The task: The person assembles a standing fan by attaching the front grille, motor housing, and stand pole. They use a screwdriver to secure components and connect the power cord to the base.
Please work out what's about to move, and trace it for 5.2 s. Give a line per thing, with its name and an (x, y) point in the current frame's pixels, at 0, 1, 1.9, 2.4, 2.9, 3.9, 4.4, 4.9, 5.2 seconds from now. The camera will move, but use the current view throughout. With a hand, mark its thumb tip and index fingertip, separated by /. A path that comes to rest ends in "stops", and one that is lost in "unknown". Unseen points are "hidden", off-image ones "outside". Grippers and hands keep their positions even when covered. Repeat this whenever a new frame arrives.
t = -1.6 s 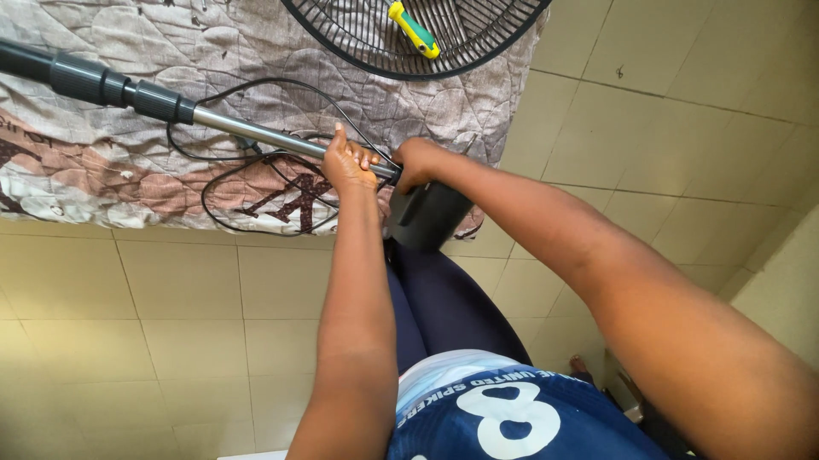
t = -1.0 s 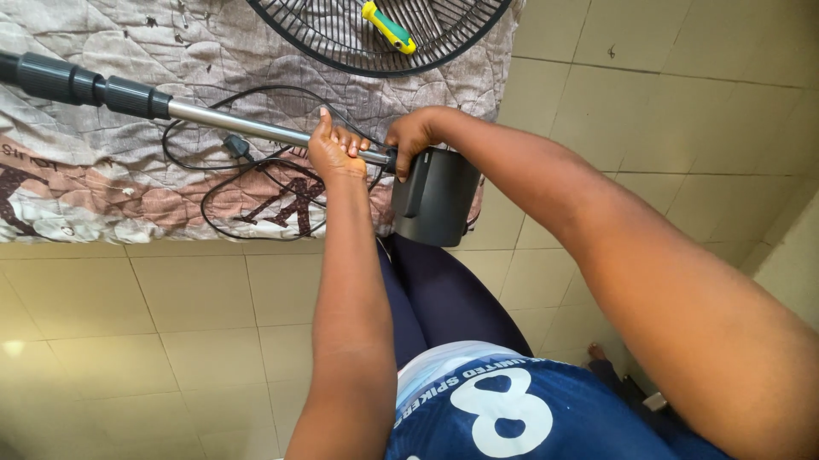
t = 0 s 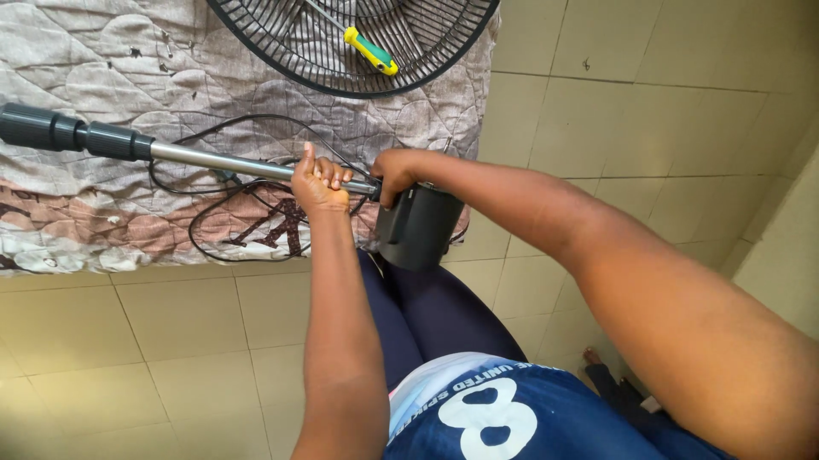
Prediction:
black fan motor housing: (417, 224) (417, 223) (428, 184) (408, 184) (415, 223) stops
fan stand pole with round base: (51, 130) (48, 89) (19, 89) (49, 117) outside stops
black power cord with plug: (243, 188) (243, 188) (243, 188) (243, 188) (244, 178) (428, 233) (301, 207) (408, 264) (252, 265)
left hand: (300, 143)/(311, 175) (307, 129)/(313, 160) (283, 118)/(290, 149) (286, 140)/(285, 148) (347, 137)/(328, 102) (374, 296)/(309, 272) unknown
right hand: (389, 207)/(384, 189) (391, 205)/(388, 188) (429, 165)/(425, 147) (405, 154)/(407, 140) (372, 149)/(377, 143) (482, 225)/(547, 200) outside (592, 87)/(560, 74) (493, 151)/(614, 12)

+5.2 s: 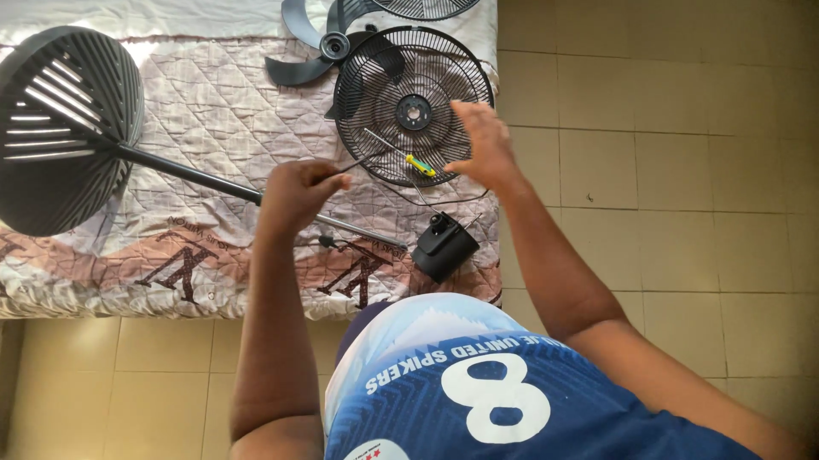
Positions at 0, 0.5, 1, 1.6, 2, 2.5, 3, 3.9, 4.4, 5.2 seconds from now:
black power cord with plug: (365, 158) (400, 135) (398, 132) (331, 146) (344, 217) (369, 205) (328, 226) (338, 216) (280, 226) (341, 227)
left hand: (349, 177)/(343, 178) (313, 177)/(309, 185) (367, 180)/(355, 177) (221, 174)/(261, 171) (270, 159)/(269, 154) (347, 179)/(362, 163) (278, 187)/(277, 152) (284, 193)/(316, 206) (216, 185)/(247, 199) (269, 202)/(304, 221)
right hand: (446, 163)/(455, 109) (482, 107)/(480, 95) (442, 103)/(433, 96) (435, 165)/(431, 175) (422, 222)/(428, 223) (381, 192)/(379, 175) (402, 226)/(405, 227) (391, 236)/(392, 242) (408, 239)/(416, 242) (393, 234)/(403, 228)

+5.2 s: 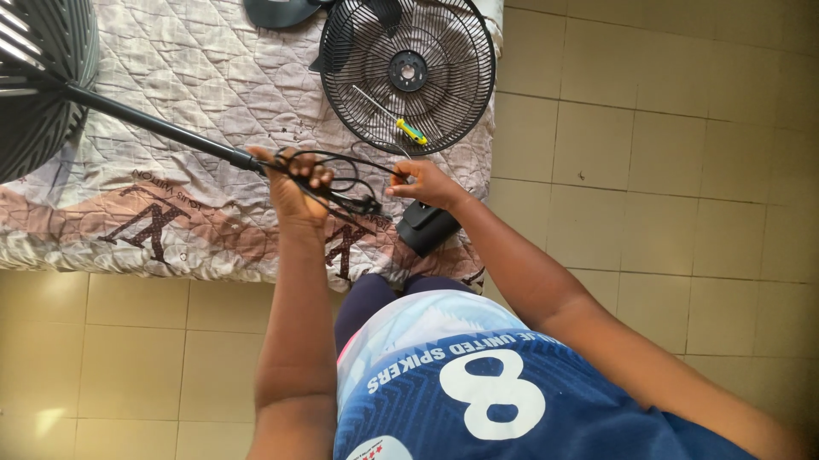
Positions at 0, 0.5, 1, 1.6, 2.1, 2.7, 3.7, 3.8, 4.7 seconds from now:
black fan motor housing: (427, 226) (427, 226) (427, 226) (427, 226) (427, 226) (428, 213) (429, 225) (430, 221) (447, 53)
black power cord with plug: (333, 180) (332, 176) (373, 190) (332, 155) (383, 169) (400, 202) (405, 220) (402, 216) (391, 98)
left hand: (250, 152)/(290, 175) (304, 140)/(308, 157) (336, 137)/(365, 148) (292, 127)/(307, 156) (389, 175)/(370, 180) (384, 188)/(382, 210) (400, 219)/(397, 230) (398, 220)/(397, 230) (373, 103)/(384, 95)
right hand: (389, 193)/(400, 188) (368, 211)/(379, 204) (356, 158)/(367, 147) (388, 186)/(375, 184) (406, 201)/(405, 194) (459, 193)/(469, 194) (455, 215)/(443, 226) (454, 209)/(451, 223) (449, 45)/(460, 40)

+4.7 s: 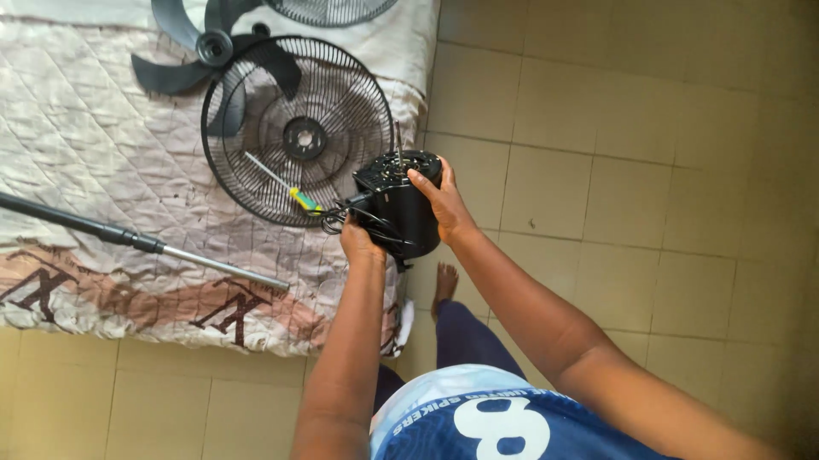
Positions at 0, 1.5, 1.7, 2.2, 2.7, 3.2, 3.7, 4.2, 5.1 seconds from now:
black fan motor housing: (401, 204) outside outside outside outside outside outside outside hidden
black power cord with plug: (358, 220) outside outside outside outside outside outside outside hidden
left hand: (351, 205)/(361, 196) outside outside outside outside outside outside outside (134, 175)/(141, 99)
right hand: (412, 173)/(429, 153) outside outside outside outside outside outside outside outside

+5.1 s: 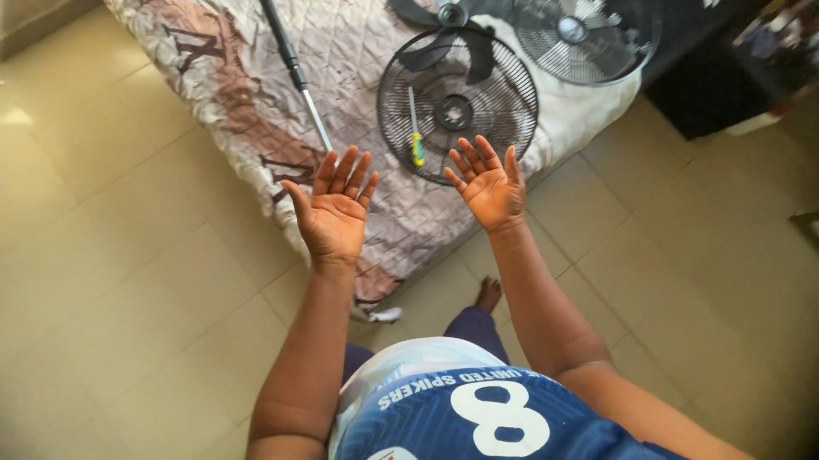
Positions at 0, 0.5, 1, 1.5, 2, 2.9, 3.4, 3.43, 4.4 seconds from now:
fan stand pole with round base: (289, 56) (289, 56) (289, 56) (344, 73) (362, 41) (338, 29) (332, 17) stops
left hand: (282, 184)/(333, 153) (110, 117)/(170, 101) (204, 26)/(247, 43) (244, 20)/(272, 44) (303, 16)/(310, 15) (359, 102)/(354, 84) (362, 89)/(361, 58) (363, 86)/(361, 61) (366, 86)/(368, 71)
right hand: (514, 148)/(479, 140) (355, 139)/(336, 137) (350, 113)/(334, 115) (370, 119)/(355, 113) (421, 91)/(405, 87) outside outside outside outside

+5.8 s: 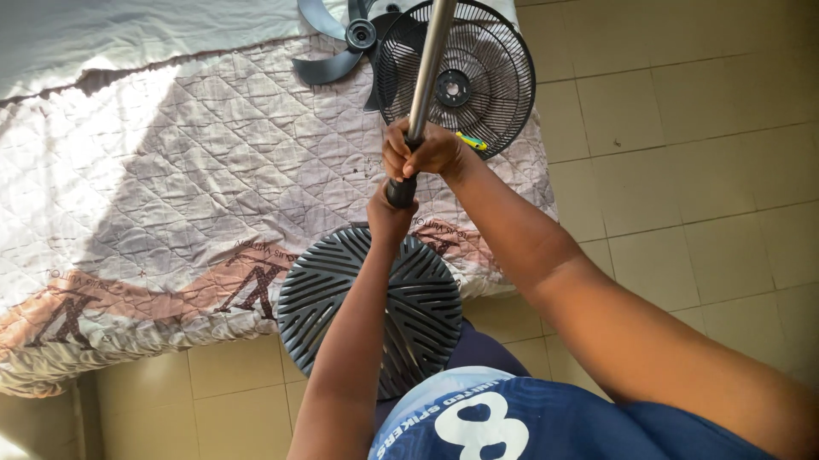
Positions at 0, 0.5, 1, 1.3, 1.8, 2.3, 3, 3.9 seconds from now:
fan stand pole with round base: (401, 193) (399, 195) (391, 195) (388, 193) (387, 200) (391, 200) (403, 212) (393, 202)
left hand: (416, 198)/(402, 182) (415, 204)/(402, 188) (410, 207)/(398, 193) (405, 193)/(392, 185) (413, 206)/(395, 188) (412, 195)/(396, 183) (415, 202)/(406, 202) (415, 194)/(409, 191)
right hand: (412, 174)/(416, 154) (413, 180)/(415, 159) (382, 174)/(394, 152) (365, 147)/(389, 139) (374, 172)/(380, 156) (389, 199)/(394, 173) (414, 221)/(405, 198) (379, 203)/(407, 150)

